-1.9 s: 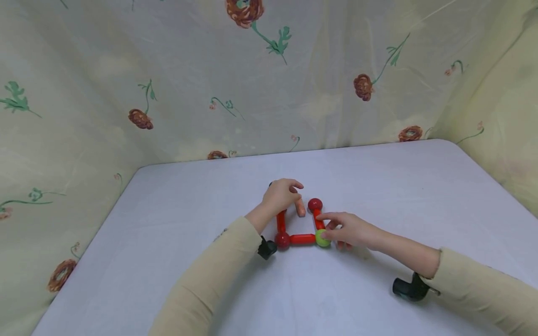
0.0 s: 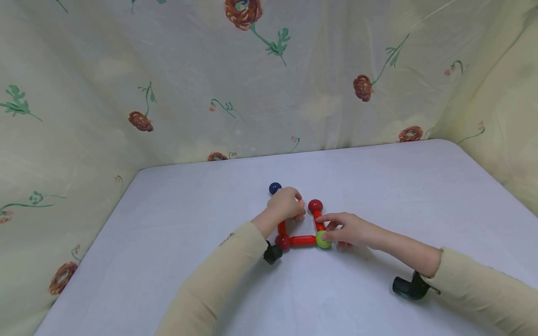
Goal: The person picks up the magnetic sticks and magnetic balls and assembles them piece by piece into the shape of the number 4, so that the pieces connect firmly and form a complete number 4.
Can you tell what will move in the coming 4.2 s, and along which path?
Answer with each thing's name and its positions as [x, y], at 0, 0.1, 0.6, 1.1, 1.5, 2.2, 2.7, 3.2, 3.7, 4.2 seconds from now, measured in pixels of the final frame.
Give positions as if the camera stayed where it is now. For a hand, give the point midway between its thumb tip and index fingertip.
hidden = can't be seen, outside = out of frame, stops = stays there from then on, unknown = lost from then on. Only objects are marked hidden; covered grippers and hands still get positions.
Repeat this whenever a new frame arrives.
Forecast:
peach magnetic stick: [301, 208] [302, 208] [301, 217] [307, 244] [314, 263] [325, 265] [324, 263] stops
left hand: [305, 203] [306, 202] [306, 210] [311, 235] [318, 253] [327, 255] [327, 253] [327, 251] [327, 256] [278, 183]

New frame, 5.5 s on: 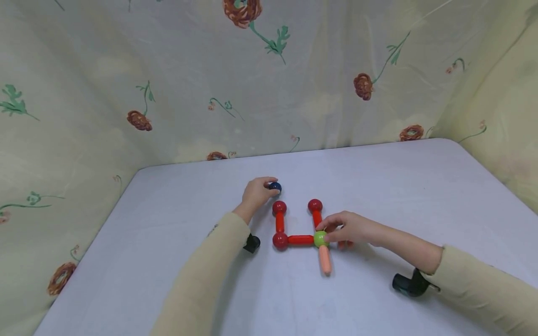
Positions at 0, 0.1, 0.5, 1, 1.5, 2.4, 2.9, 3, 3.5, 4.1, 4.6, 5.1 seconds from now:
dark blue magnetic ball: [275, 189] [275, 188] [275, 188] [277, 184] [284, 196] [302, 244] [312, 269] [313, 270] [318, 279] [323, 285] [326, 282] [324, 279]
left hand: [283, 185] [282, 185] [282, 186] [285, 181] [291, 192] [310, 238] [318, 261] [319, 263] [325, 271] [330, 276] stops

